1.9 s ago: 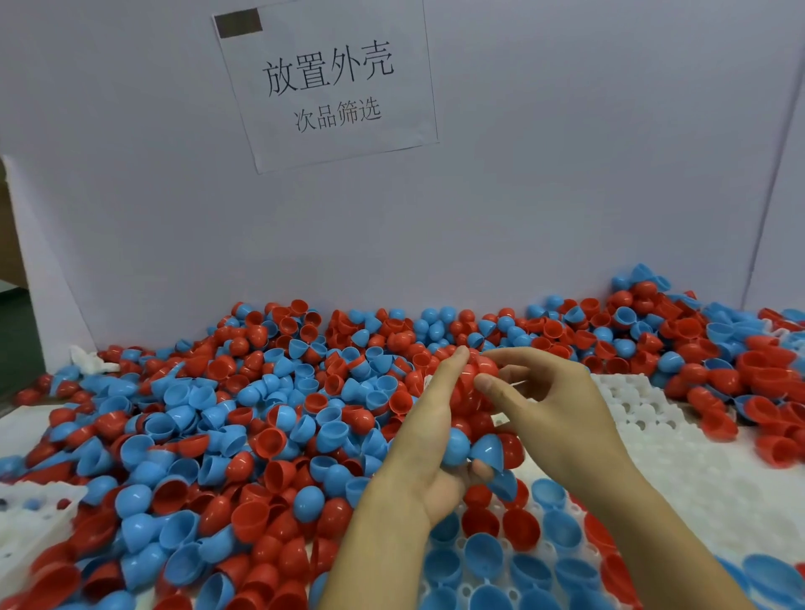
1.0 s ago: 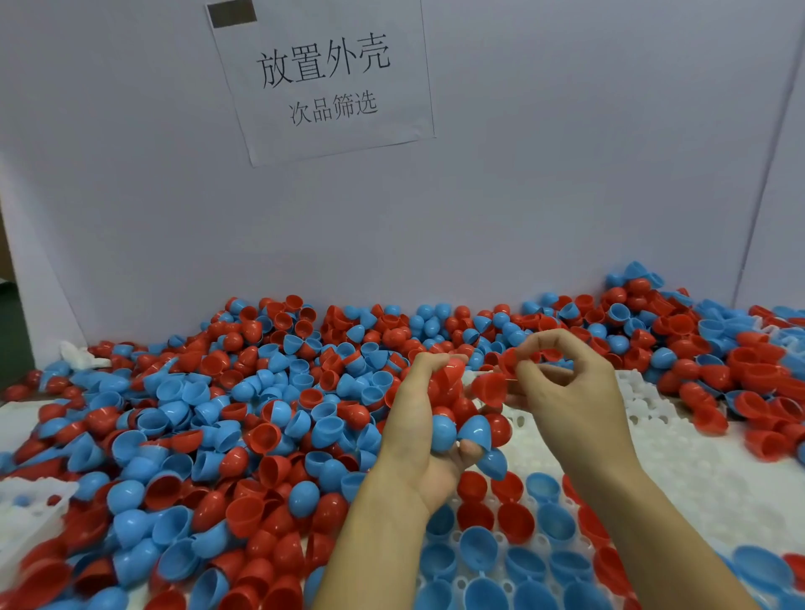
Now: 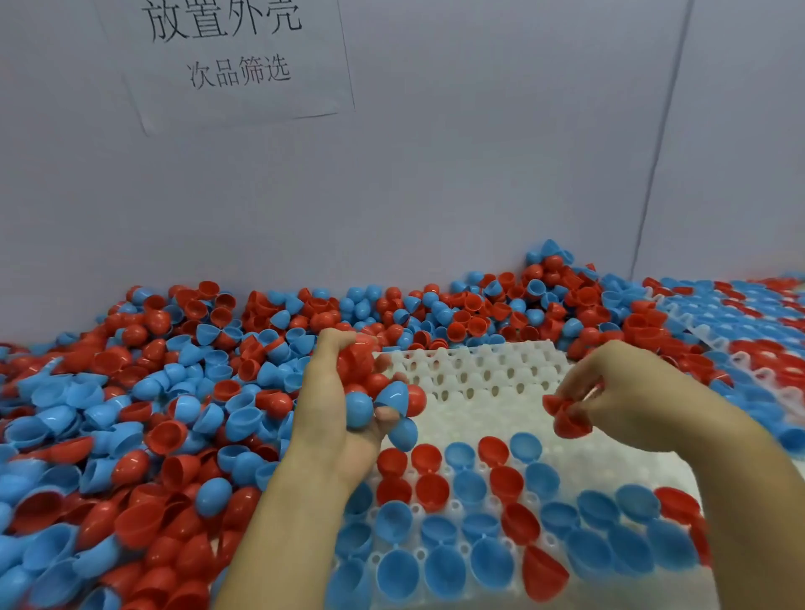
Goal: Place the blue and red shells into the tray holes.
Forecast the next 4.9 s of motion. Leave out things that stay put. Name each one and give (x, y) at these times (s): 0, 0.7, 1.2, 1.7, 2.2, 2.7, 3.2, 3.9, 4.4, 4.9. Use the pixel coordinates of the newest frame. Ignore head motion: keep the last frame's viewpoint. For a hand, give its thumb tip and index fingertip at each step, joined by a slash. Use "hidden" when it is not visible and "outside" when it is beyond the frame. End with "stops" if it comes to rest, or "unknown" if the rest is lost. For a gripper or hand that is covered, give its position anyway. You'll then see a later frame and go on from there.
handful of red and blue shells: (372, 384) (356, 380) (355, 376) (329, 370) (369, 372) (382, 385) (385, 391) (389, 389) (389, 384) (371, 369)
red hinged shell: (566, 416) (569, 463) stops
blue hinged shell: (398, 415) (391, 407) (391, 404) (393, 376) (418, 384) (417, 352) (410, 360) (599, 445) (603, 463) (605, 462)
red hinged shell: (413, 400) (404, 389) (406, 384) (393, 364) (379, 419) (399, 414) (405, 420) (414, 416) (413, 410) (406, 384)
left hand: (373, 333)/(379, 346) (351, 329)/(369, 343) (345, 325)/(369, 336) (321, 324)/(344, 329) (407, 338)/(414, 342) (410, 328)/(424, 344) (407, 337)/(421, 352) (415, 333)/(418, 345) (414, 332)/(421, 347) (369, 314)/(399, 326)
right hand: (555, 412)/(543, 408) (564, 442)/(546, 443) (443, 386)/(428, 354) (408, 361)/(403, 328) (419, 360)/(412, 310) (415, 317)/(412, 324) (418, 363)/(409, 337) (606, 445)/(586, 433) (598, 460)/(588, 438) (424, 375)/(405, 399)

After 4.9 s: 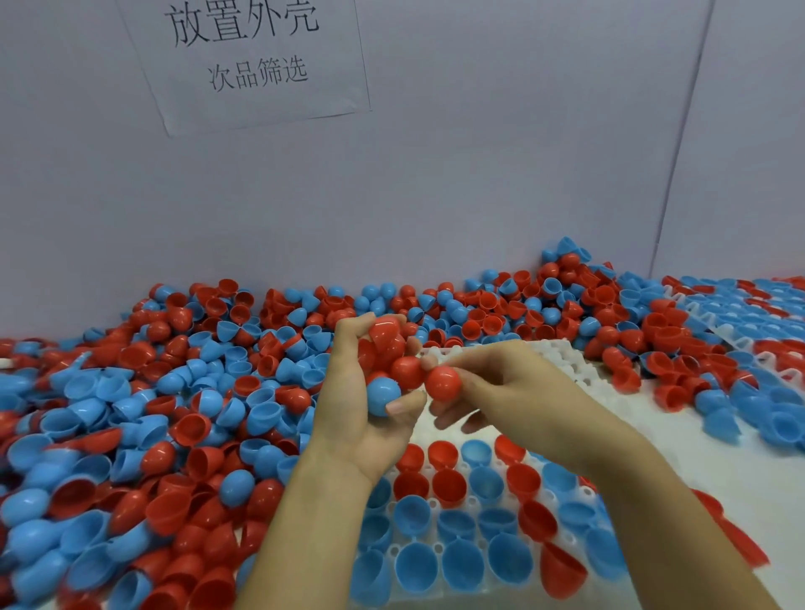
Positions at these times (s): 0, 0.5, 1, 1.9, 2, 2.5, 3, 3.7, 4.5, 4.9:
handful of red and blue shells: (390, 365) (391, 366) (402, 382) (420, 396) (422, 394) (426, 391) (426, 389) (423, 388) (364, 379) (358, 386)
red hinged shell: (428, 379) (415, 367) (447, 355) (495, 374) (517, 376) (623, 401) (656, 459) stops
red hinged shell: hidden hidden hidden hidden hidden hidden hidden (430, 369) (402, 388) (395, 386)
left hand: (388, 311)/(417, 323) (404, 321)/(428, 330) (430, 347)/(437, 346) (459, 363)/(472, 356) (459, 363)/(473, 357) (456, 354)/(469, 357) (459, 352)/(467, 353) (437, 325)/(465, 344) (390, 356)/(395, 365) (388, 342)/(390, 367)
right hand: (442, 371)/(423, 395) (400, 362)/(399, 388) (459, 357)/(440, 339) (494, 381)/(485, 378) (514, 378)/(511, 377) (628, 406)/(619, 371) (658, 445)/(633, 444) (423, 356)/(417, 334) (419, 349)/(408, 379) (403, 387)/(384, 351)

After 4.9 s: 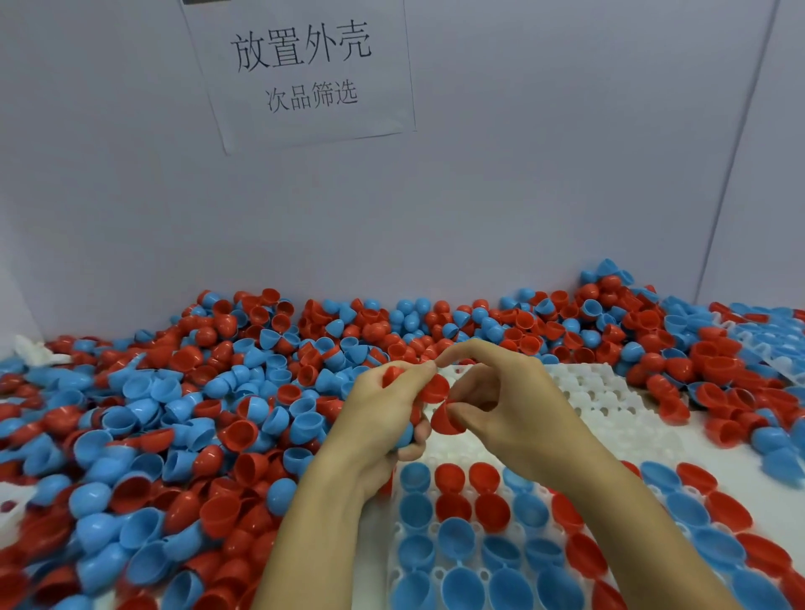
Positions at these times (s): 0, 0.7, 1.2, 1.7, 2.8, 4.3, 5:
handful of red and blue shells: (402, 402) (353, 398) (379, 394) (414, 395) (404, 404) hidden hidden
red hinged shell: (440, 405) (413, 443) (419, 446) stops
red hinged shell: hidden hidden hidden (428, 371) (411, 407) (451, 426) (444, 439)
left hand: (432, 360)/(435, 385) (346, 336)/(359, 365) (383, 366)/(389, 359) (427, 350)/(446, 357) (393, 356)/(434, 364) (330, 366)/(344, 371) (215, 324)/(194, 296)
right hand: (447, 406)/(431, 370) (423, 428)/(420, 421) (402, 369)/(398, 352) (439, 363)/(437, 354) (407, 388)/(393, 386) (461, 418)/(450, 421) (451, 430)/(442, 432)

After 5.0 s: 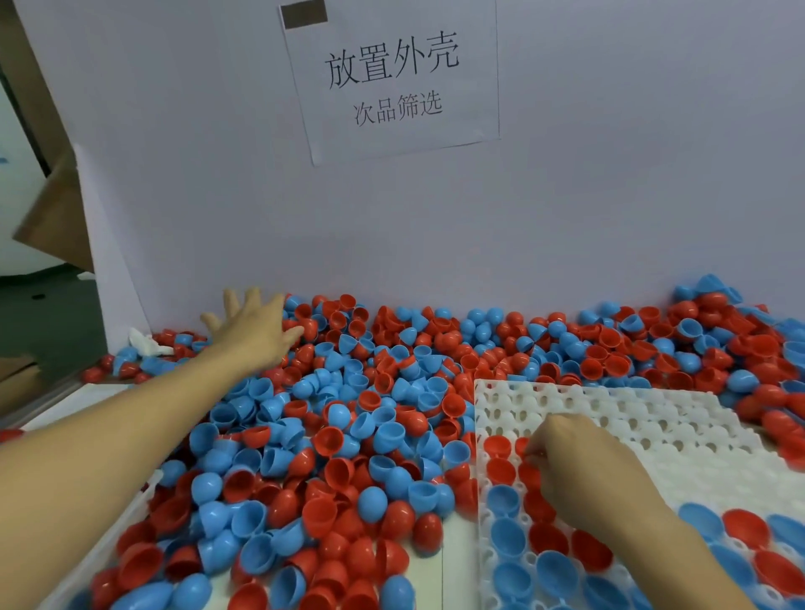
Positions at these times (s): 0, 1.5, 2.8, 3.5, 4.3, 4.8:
red hinged shell: (528, 462) (545, 473) hidden hidden hidden (548, 474)
handful of blue and red shells: hidden (410, 363) (444, 394) (442, 388) (452, 383) (472, 384)
red hinged shell: hidden hidden (488, 420) (508, 415) (523, 440) (585, 470)
left hand: (303, 329)/(284, 301) (416, 379)/(423, 351) (441, 360)/(430, 351) (454, 376)/(423, 358) (474, 380)/(441, 353) (491, 372)/(458, 342)
right hand: (537, 454)/(526, 454) (547, 456)/(536, 448) (502, 384)/(487, 400) (510, 383)/(498, 427) (519, 433)/(486, 431) (578, 460)/(560, 454)

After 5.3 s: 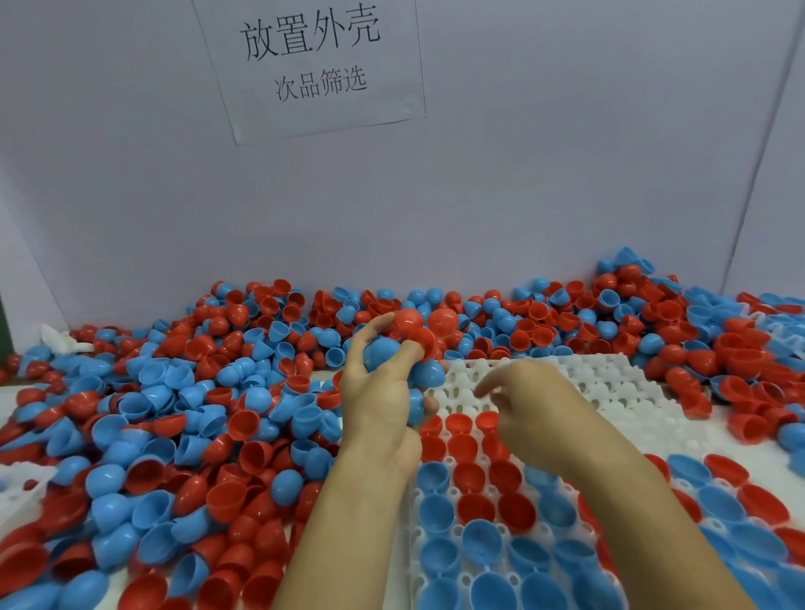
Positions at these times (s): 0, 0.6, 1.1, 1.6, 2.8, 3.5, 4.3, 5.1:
handful of blue and red shells: (405, 352) (419, 362) (410, 370) (411, 368) (433, 369) (413, 365) (401, 374) (375, 391)
red hinged shell: (434, 325) (462, 334) (449, 348) (493, 369) (526, 435) (526, 435) hidden hidden
blue half shell: hidden hidden hidden hidden hidden (465, 345) (413, 374) (296, 226)
red half shell: hidden hidden hidden hidden hidden (482, 351) (430, 371) (298, 288)
left hand: (430, 337)/(404, 307) (450, 342)/(428, 324) (445, 340)/(420, 328) (439, 357)/(422, 331) (457, 343)/(455, 304) (419, 325)/(425, 329) (408, 347)/(402, 341) (384, 368)/(380, 359)
right hand: (499, 399)/(473, 387) (471, 328)/(466, 327) (468, 337)/(451, 355) (479, 363)/(486, 360) (461, 330)/(450, 327) (478, 328)/(462, 320) (410, 380)/(410, 351) (388, 376)/(407, 272)

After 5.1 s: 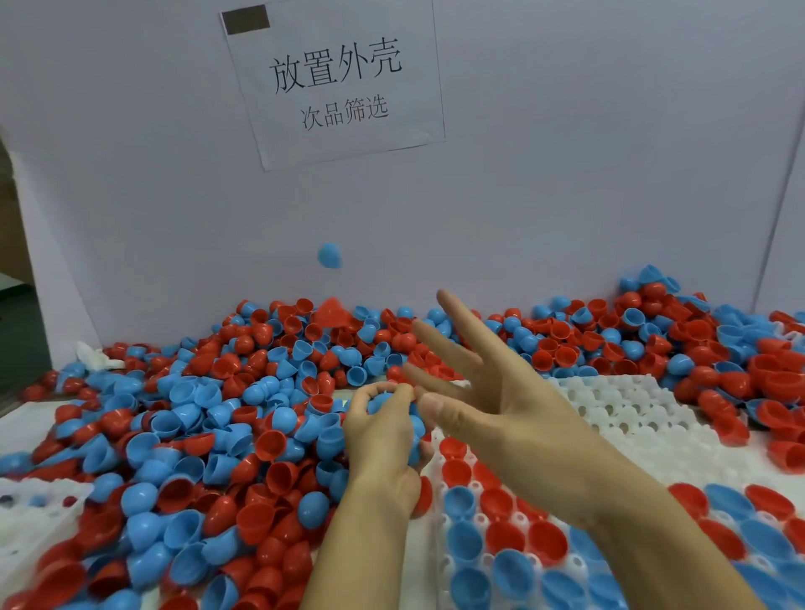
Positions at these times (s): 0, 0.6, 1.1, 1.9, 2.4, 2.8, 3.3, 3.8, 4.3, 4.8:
handful of blue and red shells: (400, 413) (436, 400) (436, 403) (431, 393) (423, 394) (407, 392) (413, 396) (416, 400) (421, 397) (425, 395)
blue hinged shell: hidden (461, 398) (456, 401) (457, 380) (466, 399) (465, 411) (453, 415) (452, 415) (580, 436) (582, 457)
left hand: (408, 389)/(404, 380) (440, 357)/(467, 377) (447, 368)/(461, 380) (445, 353)/(441, 352) (444, 357)/(435, 367) (423, 363)/(414, 370) (426, 369)/(414, 371) (425, 379)/(418, 374) (434, 375)/(425, 374) (435, 370)/(430, 369)
right hand: (419, 401)/(435, 297) (462, 382)/(460, 373) (462, 381)/(460, 370) (474, 360)/(475, 348) (472, 375)/(476, 385) (475, 393)/(470, 402) (456, 418)/(462, 400) (460, 417)/(430, 402) (592, 434)/(570, 419) (581, 448)/(570, 446)

